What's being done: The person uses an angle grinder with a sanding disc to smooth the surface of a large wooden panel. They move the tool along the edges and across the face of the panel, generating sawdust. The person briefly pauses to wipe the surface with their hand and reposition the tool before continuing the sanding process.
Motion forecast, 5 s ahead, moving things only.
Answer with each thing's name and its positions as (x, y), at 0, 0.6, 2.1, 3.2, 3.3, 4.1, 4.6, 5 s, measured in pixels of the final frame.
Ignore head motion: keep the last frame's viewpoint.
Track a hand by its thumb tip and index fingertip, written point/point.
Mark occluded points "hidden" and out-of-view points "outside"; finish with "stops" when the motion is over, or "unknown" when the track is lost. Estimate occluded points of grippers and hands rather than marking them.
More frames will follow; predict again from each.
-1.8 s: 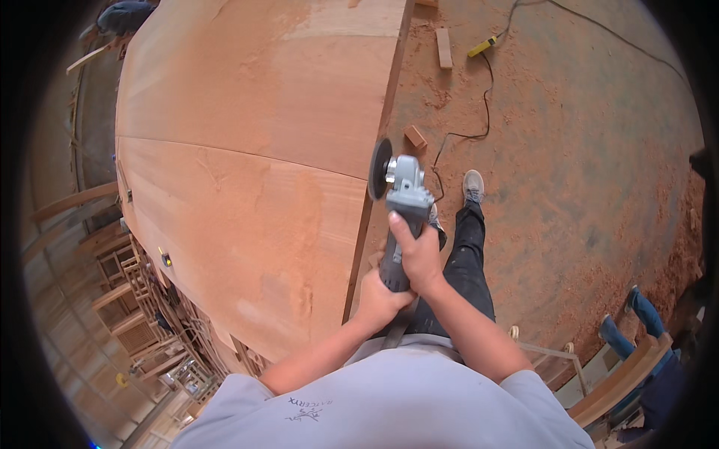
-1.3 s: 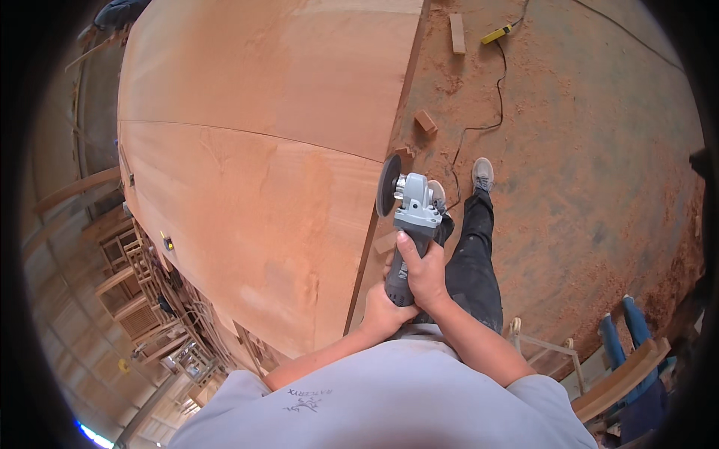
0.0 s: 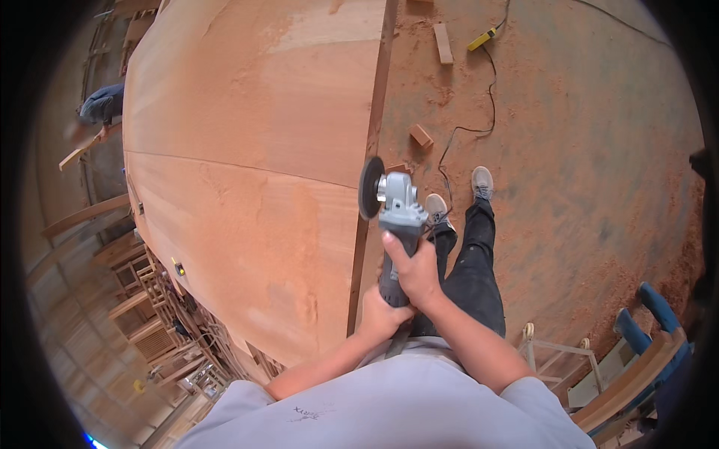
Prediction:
grey corded angle grinder: (399, 228) (401, 209) (402, 209) (400, 223) (402, 215) (545, 247) (587, 262) (660, 217)
left hand: (416, 306)/(409, 299) (417, 290)/(411, 281) (415, 292)/(409, 283) (415, 303)/(408, 291) (416, 297)/(409, 285) (473, 332)/(473, 276) (505, 347)/(513, 329) (616, 297)/(632, 258)
right hand: (384, 237)/(387, 248) (386, 214)/(390, 225) (386, 217)/(388, 230) (386, 231)/(389, 239) (387, 222)/(390, 231) (602, 154)/(554, 183) (642, 158)/(595, 188) (676, 152)/(653, 174)

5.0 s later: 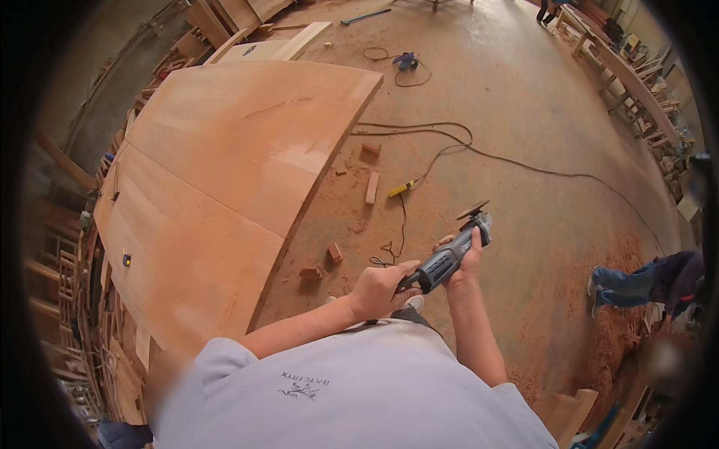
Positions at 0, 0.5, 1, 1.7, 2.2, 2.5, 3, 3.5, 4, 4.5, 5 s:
grey corded angle grinder: (452, 254) (566, 230) (603, 190) (548, 110) (513, 73) (490, 53) (454, 20) outside outside outside outside
left hand: (416, 290)/(415, 262) (373, 202)/(374, 200) (381, 108)/(380, 104) (410, 30)/(416, 46) outside outside/(442, 2) (434, 17)/(435, 22) (423, 11)/(418, 15) (391, 35)/(392, 41) outside outside
right hand: (480, 225)/(454, 239) (585, 214)/(570, 214) (615, 178)/(603, 174) (556, 100)/(547, 97) (516, 59)/(508, 63) (487, 39)/(483, 46) (452, 14)/(447, 18) outside outside outside outside

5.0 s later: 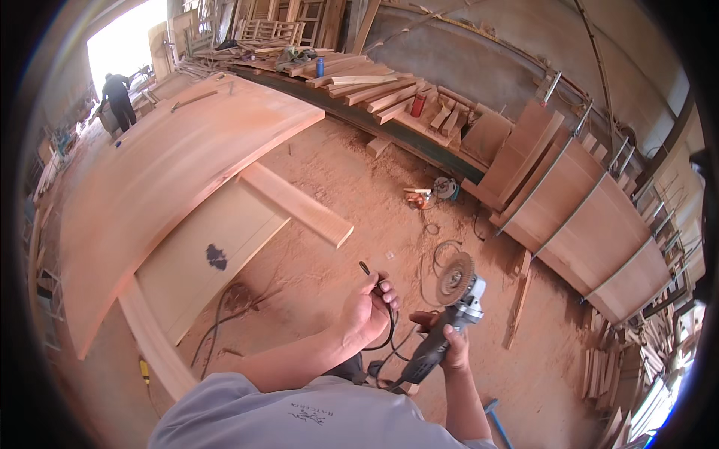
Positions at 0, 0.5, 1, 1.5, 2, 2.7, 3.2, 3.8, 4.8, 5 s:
grey corded angle grinder: (445, 330) (444, 181) (419, 115) (390, 67) (392, 56) (340, 49) (340, 47) (348, 48) (344, 55) (342, 64)
left hand: (373, 272)/(382, 278) (403, 147)/(410, 148) (372, 127)/(377, 131) (375, 119)/(374, 121) (343, 103)/(343, 109) (333, 61)/(335, 60) (332, 60)/(334, 60) (313, 80)/(312, 83) (305, 84)/(305, 86) (304, 84)/(303, 86)
right hand: (444, 330)/(430, 322) (453, 190)/(441, 192) (422, 118)/(416, 125) (397, 65)/(389, 70) (399, 54)/(393, 58) (344, 56)/(343, 60) (339, 55)/(342, 56) (348, 55)/(352, 57) (347, 54)/(348, 56) (344, 65)/(345, 66)

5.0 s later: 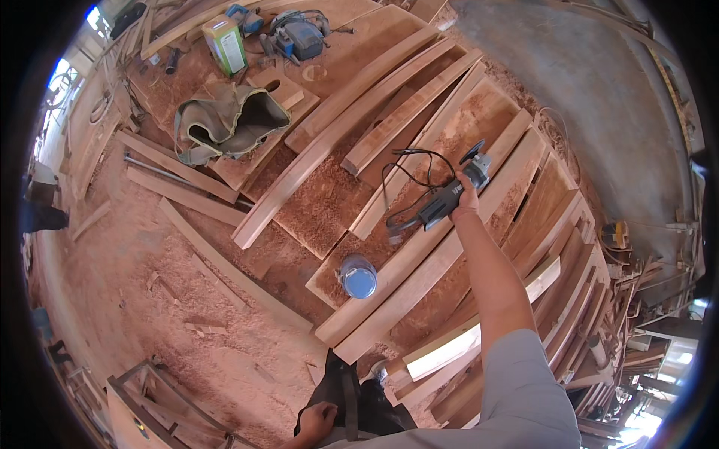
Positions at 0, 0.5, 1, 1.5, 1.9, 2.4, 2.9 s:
grey corded angle grinder: (455, 193) (442, 193) (438, 194) (426, 195) (432, 192) stops
left hand: (336, 410)/(334, 408) (330, 414)/(330, 411) (327, 412)/(329, 410) (328, 407)/(329, 405) (325, 397)/(326, 396) (320, 389)/(319, 388) (372, 410)/(370, 407)
right hand: (457, 171)/(457, 173) (443, 174)/(447, 179) (442, 176)/(442, 182) (436, 188)/(439, 195) (420, 327)/(416, 325) (403, 439)/(401, 437) outside

